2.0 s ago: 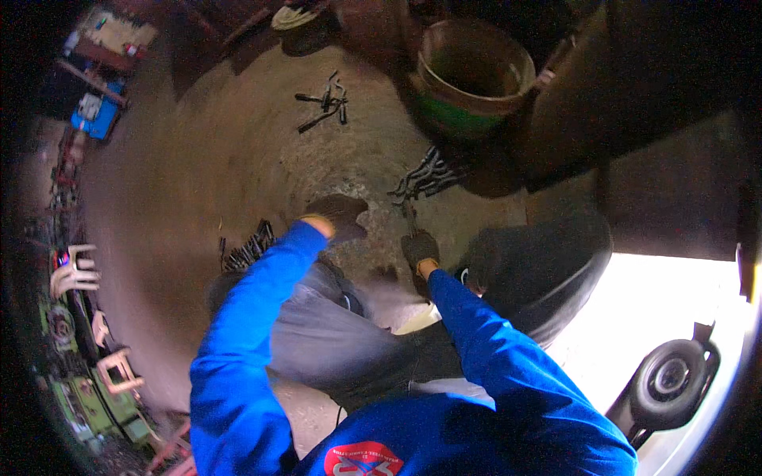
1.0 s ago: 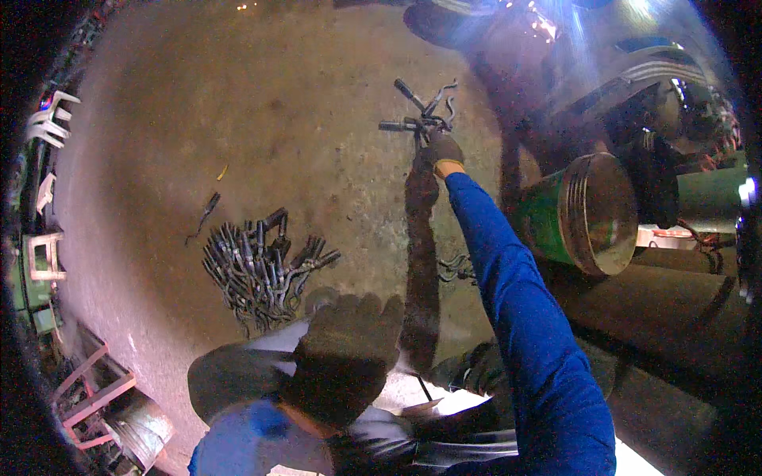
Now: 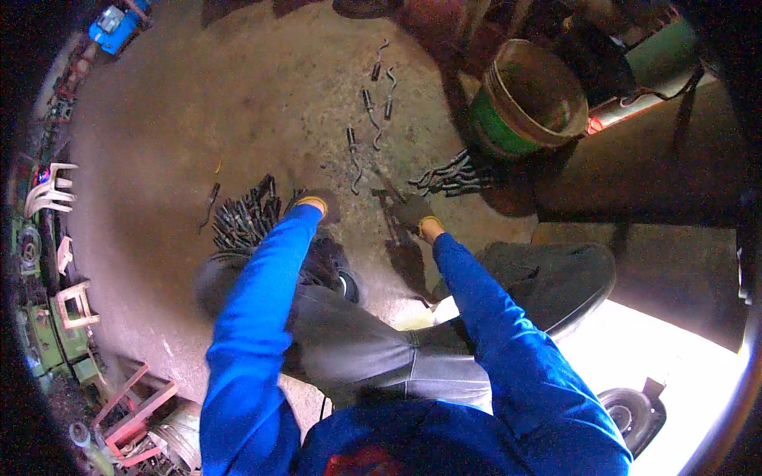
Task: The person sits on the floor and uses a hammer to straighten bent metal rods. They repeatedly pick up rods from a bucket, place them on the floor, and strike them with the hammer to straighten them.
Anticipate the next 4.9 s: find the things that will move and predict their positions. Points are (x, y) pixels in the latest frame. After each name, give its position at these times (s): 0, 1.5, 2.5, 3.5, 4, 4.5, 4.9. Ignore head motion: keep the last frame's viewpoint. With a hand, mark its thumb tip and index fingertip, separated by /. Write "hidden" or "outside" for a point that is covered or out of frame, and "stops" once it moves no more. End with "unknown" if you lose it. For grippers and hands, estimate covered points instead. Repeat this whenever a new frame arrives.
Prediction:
small metal hammer: (392, 190) (422, 228) stops
green plastic bucket: (527, 99) (527, 99) (527, 99) (527, 99) (528, 93) (521, 103) (514, 131)
bent metal rod with sleeve: (355, 159) (442, 102) (370, 200) (380, 193) (466, 161) (589, 124) hidden
left hand: (339, 213)/(331, 205) (439, 161)/(442, 153) (376, 238)/(374, 231) (379, 207)/(373, 203) (535, 114)/(541, 102) (500, 151)/(501, 139) (480, 187)/(482, 181)
right hand: (387, 207)/(398, 209) (443, 166)/(440, 158) (380, 234)/(389, 235) (387, 219)/(387, 209) (466, 206)/(470, 196) (601, 113)/(605, 106) (507, 135)/(517, 135)

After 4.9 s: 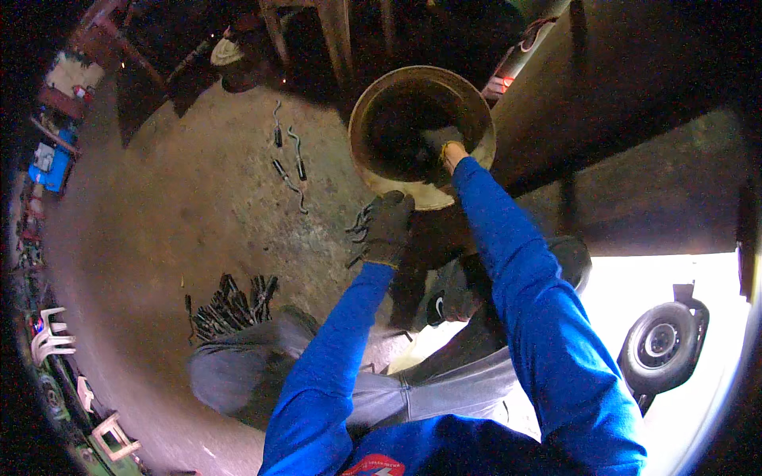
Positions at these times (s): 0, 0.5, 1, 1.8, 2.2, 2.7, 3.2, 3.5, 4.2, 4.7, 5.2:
green plastic bucket: (421, 137) (421, 141) (431, 141) (443, 155) (439, 130) (424, 93) (419, 126) stops
bent metal rod with sleeve: hidden hidden hidden hidden hidden (450, 93) (430, 105) (347, 207) (303, 274) (312, 258) (319, 252)
left hand: (408, 210)/(407, 203) (410, 223)/(411, 204) (422, 213)/(420, 206) (431, 232)/(430, 219) (424, 208)/(431, 188) (424, 133)/(424, 113) (392, 230)/(387, 223) (329, 235)/(345, 237) (309, 308)/(304, 308) (298, 279)/(294, 276) (305, 264)/(299, 263)
right hand: (421, 141)/(433, 135) (432, 158)/(434, 161) (446, 159)/(448, 159) (448, 172)/(454, 169) (432, 143)/(437, 139) (483, 79)/(482, 87) (458, 114)/(451, 117) (354, 218)/(355, 215) (382, 283)/(389, 271) (365, 284)/(367, 288) (364, 278)/(369, 273)

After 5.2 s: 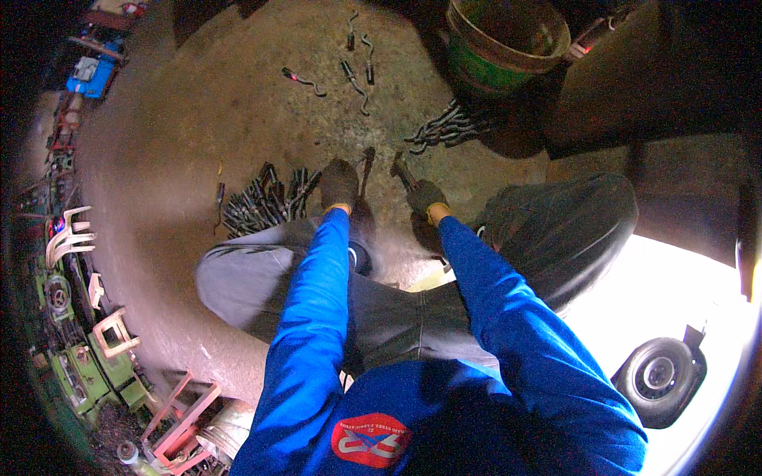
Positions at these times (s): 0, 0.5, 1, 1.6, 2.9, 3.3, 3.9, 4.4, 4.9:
small metal hammer: (406, 176) (386, 168) (381, 163) (379, 161) (378, 171) (379, 168) (386, 152) (394, 158) (384, 163)
left hand: (347, 169)/(341, 169) (354, 166)/(347, 163) (353, 168)/(348, 167) (355, 170)/(349, 168) (348, 179)/(347, 173) (347, 173)/(345, 168) (352, 169)/(347, 158) (357, 164)/(354, 156) (358, 169)/(354, 166)
right hand: (407, 193)/(412, 190) (386, 179)/(396, 175) (386, 184)/(391, 171) (390, 183)/(388, 172) (386, 185)/(386, 177) (386, 184)/(392, 174) (388, 180)/(389, 169) (389, 175)/(398, 174) (391, 178)/(397, 176)

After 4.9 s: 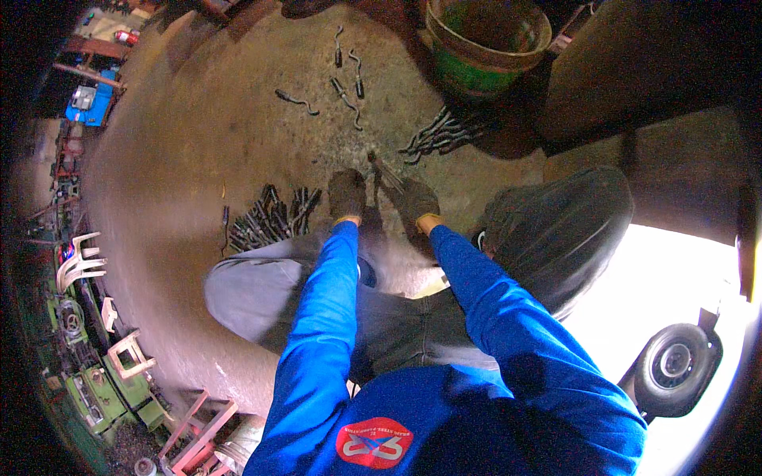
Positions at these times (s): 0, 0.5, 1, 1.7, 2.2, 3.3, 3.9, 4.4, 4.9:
small metal hammer: (387, 173) (394, 159) (398, 165) (389, 155) (396, 166) (412, 170) (437, 186) (439, 183) (411, 98)
bent metal rod with sleeve: (371, 170) (376, 169) (378, 165) (373, 165) (376, 162) (381, 166) (392, 169) (454, 103) (446, 109)
left hand: (362, 180)/(358, 178) (360, 183)/(361, 178) (356, 176)/(357, 168) (358, 176)/(359, 172) (362, 175)/(363, 169) (370, 178)/(370, 174) (372, 167)/(383, 189) (370, 180)/(356, 160) (316, 162)/(299, 138)
right hand: (394, 187)/(400, 185) (394, 182)/(399, 181) (394, 185)/(403, 179) (390, 177)/(398, 174) (395, 179)/(403, 177) (409, 183)/(417, 184) (421, 199)/(423, 204) (422, 200)/(424, 204) (420, 117)/(425, 98)

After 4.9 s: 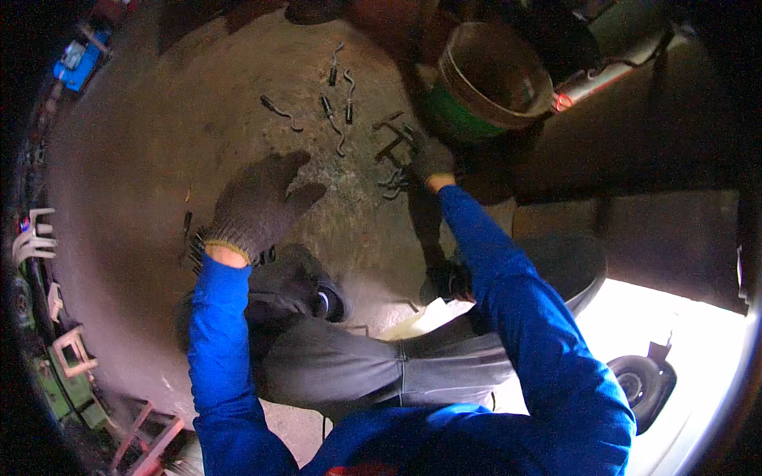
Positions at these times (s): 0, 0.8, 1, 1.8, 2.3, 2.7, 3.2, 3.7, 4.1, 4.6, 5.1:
small metal hammer: (401, 133) (437, 169) (435, 164) (398, 148) (375, 232) stops
green plastic bucket: (489, 83) (489, 83) (489, 83) (489, 83) (489, 83) (489, 83) (489, 83) (489, 83) (496, 94) (499, 143) (509, 153)
bent metal rod with sleeve: (432, 149) (418, 156) (413, 153) hidden hidden hidden hidden hidden hidden hidden hidden
bent metal rod with glowing sleeve: (281, 113) (281, 113) (281, 113) (281, 113) (281, 113) (286, 116) (310, 97) (510, 52) (493, 106) hidden hidden
left hand: (313, 190)/(294, 159) (295, 184)/(278, 156) (297, 181)/(278, 155) (206, 149)/(201, 141) (280, 233)/(280, 228) (308, 248)/(307, 242) (317, 221)/(310, 215) (457, 93)/(425, 91) (469, 124)/(437, 112) (457, 175)/(430, 153) (456, 184)/(433, 165)
right hand: (406, 154)/(414, 136) (444, 183)/(445, 191) (447, 179)/(448, 186) (405, 172)/(416, 160) (345, 194)/(351, 186) (309, 130)/(316, 125) (319, 82)/(324, 75) (523, 26)/(531, 24) (509, 73)/(510, 66) (493, 131)/(492, 129) (500, 156)/(499, 154)

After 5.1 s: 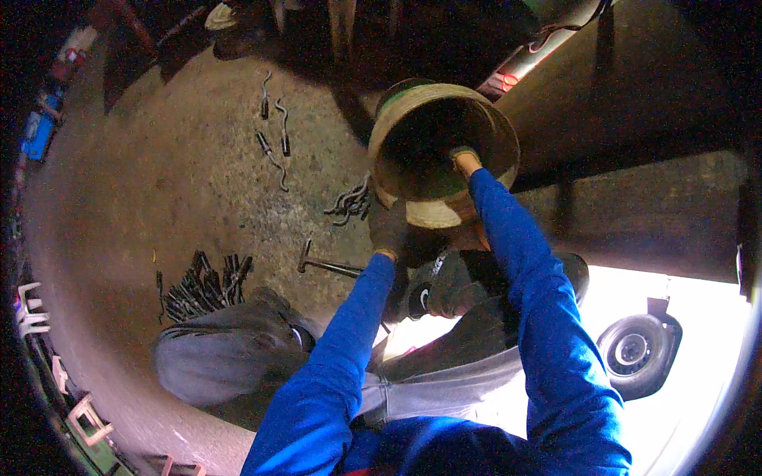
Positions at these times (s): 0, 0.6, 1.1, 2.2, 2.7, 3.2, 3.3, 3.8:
green plastic bucket: (443, 152) (428, 156) stops

